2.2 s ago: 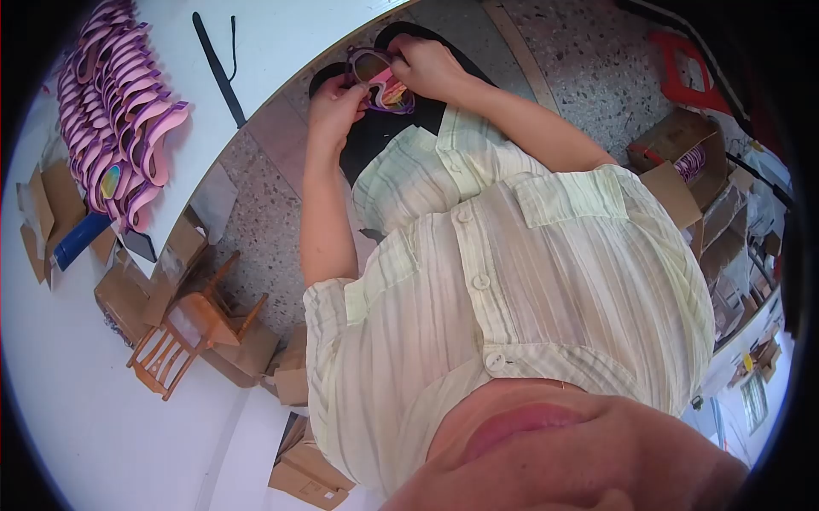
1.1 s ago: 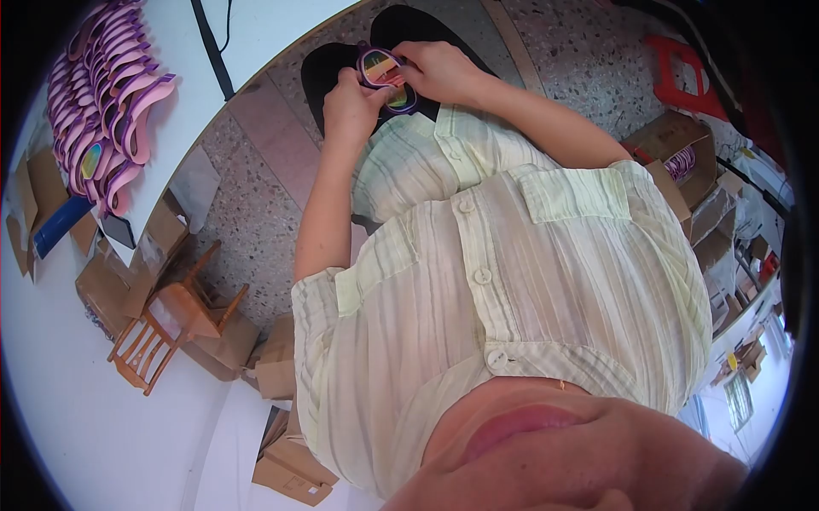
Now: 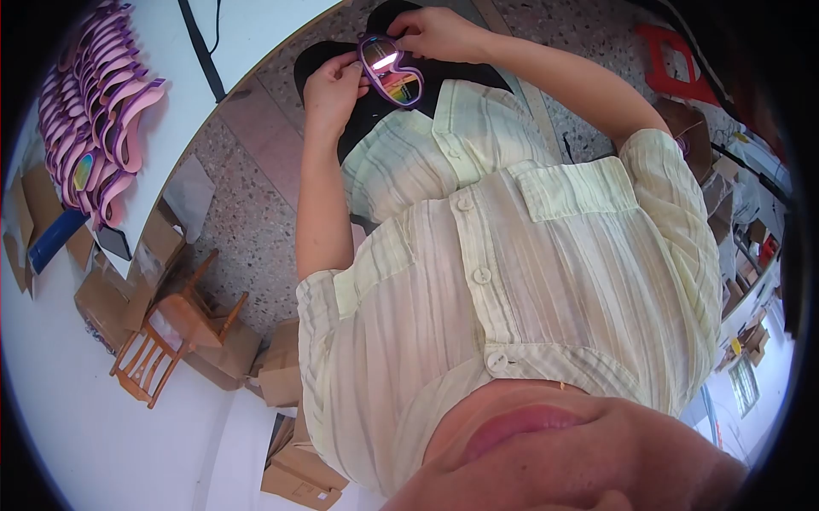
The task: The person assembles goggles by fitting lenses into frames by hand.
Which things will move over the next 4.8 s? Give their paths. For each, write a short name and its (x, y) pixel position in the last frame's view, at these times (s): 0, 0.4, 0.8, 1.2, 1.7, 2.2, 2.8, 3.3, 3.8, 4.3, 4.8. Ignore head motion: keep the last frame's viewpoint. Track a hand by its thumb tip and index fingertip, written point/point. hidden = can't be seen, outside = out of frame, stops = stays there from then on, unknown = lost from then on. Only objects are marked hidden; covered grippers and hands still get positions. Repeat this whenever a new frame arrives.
purple and pink goggles with mirrored lens: (390, 72) (393, 72) (399, 71) (408, 76) (405, 67) outside outside outside outside outside outside
left hand: (357, 63)/(361, 56) (367, 65)/(363, 55) (370, 63)/(366, 52) (385, 75)/(385, 63) (376, 55)/(371, 48) (294, 9)/(315, 3) outside outside outside outside outside
right hand: (396, 41)/(394, 33) (395, 50)/(394, 44) (395, 42)/(395, 36) (421, 52)/(410, 43) (434, 56)/(412, 43) (426, 20)/outside outside outside outside outside outside

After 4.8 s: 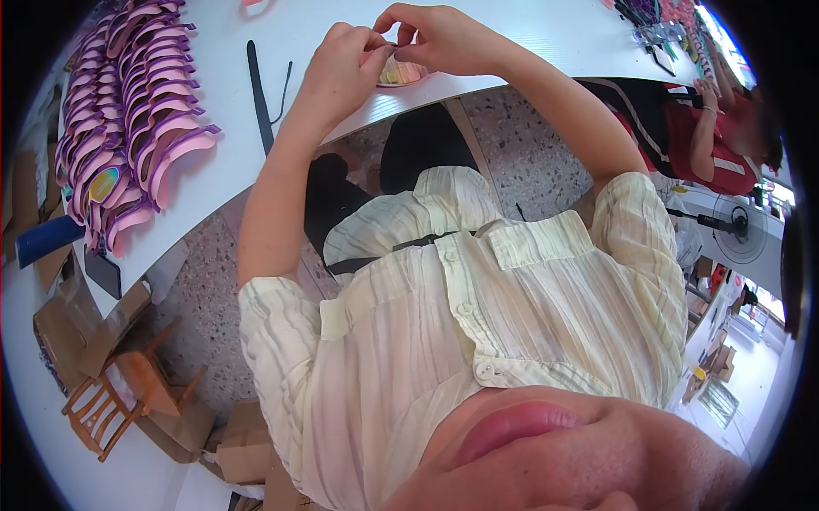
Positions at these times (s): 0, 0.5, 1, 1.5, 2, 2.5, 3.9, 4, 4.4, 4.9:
purple and pink goggles with mirrored lens: (403, 69) (398, 60) (385, 65) (397, 63) (383, 74) (387, 69) (425, 61) (430, 66) (429, 72) (435, 72)
left hand: (386, 51)/(380, 46) (394, 60)/(379, 38) (395, 79)/(376, 42) (396, 82)/(382, 41) (395, 83)/(374, 42) (403, 74)/(374, 46) (409, 90)/(388, 43) (413, 95)/(394, 47) (412, 93)/(401, 47) (410, 94)/(402, 48)
right hand: (395, 48)/(383, 30) (390, 38)/(380, 22) (397, 46)/(374, 30) (422, 31)/(415, 25) (391, 45)/(387, 37) (438, 67)/(427, 54) (453, 61)/(449, 30) (445, 57)/(437, 36) (429, 58)/(423, 48) (462, 57)/(460, 49)

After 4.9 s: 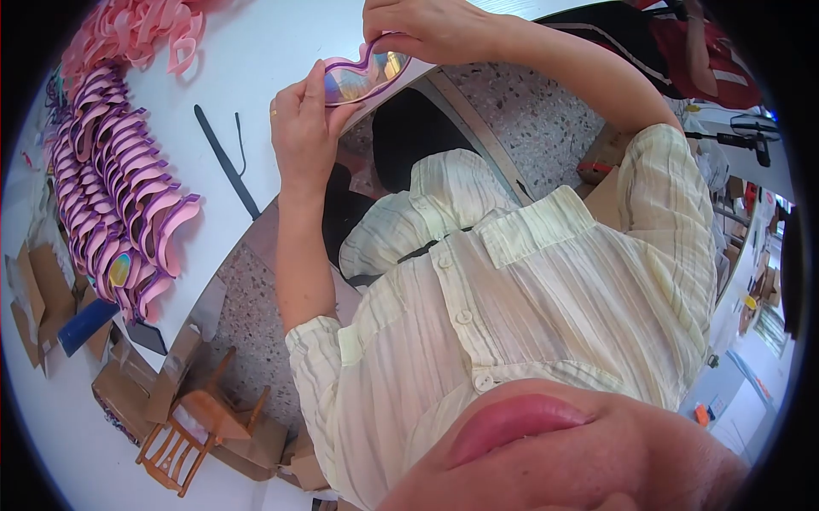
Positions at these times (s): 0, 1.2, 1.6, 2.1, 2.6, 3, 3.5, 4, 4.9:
purple and pink goggles with mirrored lens: (366, 74) (353, 93) (363, 100) (388, 104) (392, 109) (396, 122) (395, 131) (383, 102) (369, 96)
left hand: (355, 103)/(325, 64) (365, 120)/(317, 87) (381, 122)/(339, 90) (396, 141)/(341, 96) (396, 147)/(348, 103) (402, 158)/(359, 105) (400, 146)/(378, 111) (382, 135)/(340, 87) (381, 122)/(337, 83)
right hand: (382, 50)/(379, 42) (404, 90)/(384, 59) (416, 99)/(392, 87) (420, 131)/(377, 59) (420, 133)/(379, 72) (420, 141)/(381, 83) (401, 149)/(387, 110) (404, 120)/(374, 65) (355, 80)/(358, 73)

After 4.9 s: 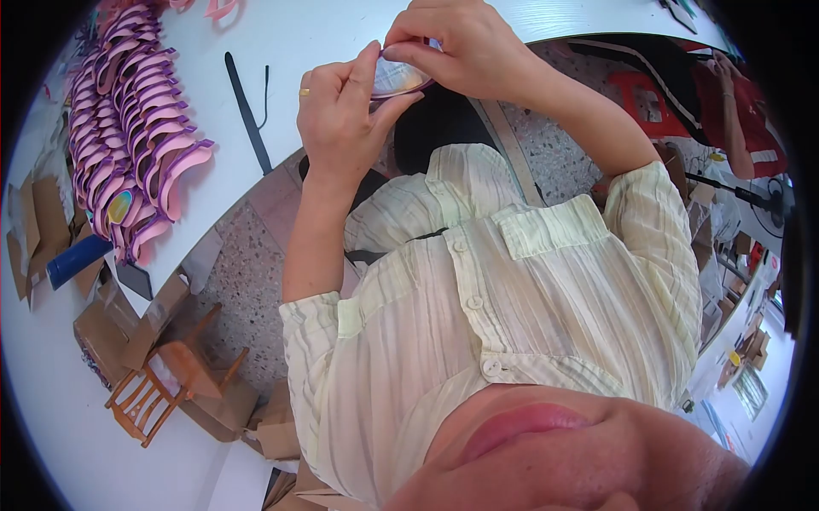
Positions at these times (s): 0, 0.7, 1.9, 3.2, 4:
purple and pink goggles with mirrored lens: (407, 72) (408, 61) (360, 81) (151, 156) (153, 225)
left hand: (413, 99)/(378, 51) (404, 95)/(363, 47) (356, 121)/(305, 77) (197, 130)/(178, 117) (233, 161)/(248, 148)
right hand: (397, 52)/(401, 45) (431, 16)/outside (412, 87)/(391, 26) (165, 99)/(163, 98) (138, 208)/(126, 204)

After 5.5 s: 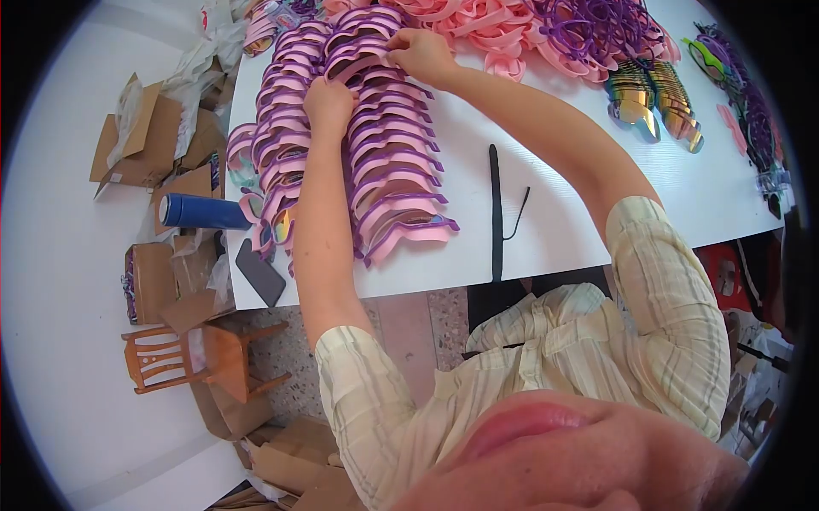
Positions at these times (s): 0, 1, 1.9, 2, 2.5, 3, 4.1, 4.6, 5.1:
pink rubber goggle frame: (504, 63) (504, 63) (504, 63) (504, 63) (503, 88) (604, 171) (598, 204) (602, 207) (596, 205)
iridescent goggle lens: hidden hidden hidden hidden hidden hidden (643, 224) (623, 270) (661, 174)

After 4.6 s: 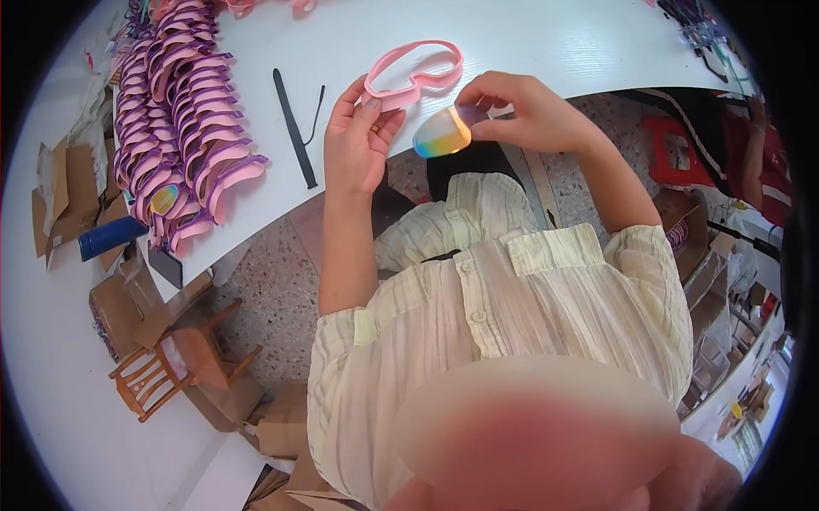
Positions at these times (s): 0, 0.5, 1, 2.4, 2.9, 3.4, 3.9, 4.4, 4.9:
pink rubber goggle frame: (413, 74) (410, 76) (406, 82) (398, 92) (396, 75) (402, 94) (412, 92) (410, 88) (403, 80)
iridescent goggle lens: (449, 130) (494, 17) (415, 77) (409, 86) (407, 68) (410, 84) (409, 91) (407, 82) (395, 70)
left hand: (373, 99)/(369, 80) (370, 102)/(366, 81) (370, 105)/(369, 82) (392, 110)/(364, 71) (397, 92)/(347, 66) (410, 107)/(374, 81) (414, 115)/(396, 70) (408, 107)/(380, 75) (407, 98)/(371, 73)
right hand: (479, 130)/(464, 103) (505, 26)/(513, 11) (444, 75)/(432, 47) (432, 91)/(409, 59) (428, 80)/(409, 45) (434, 91)/(415, 63) (431, 92)/(413, 65) (427, 79)/(419, 54) (429, 83)/(429, 67)

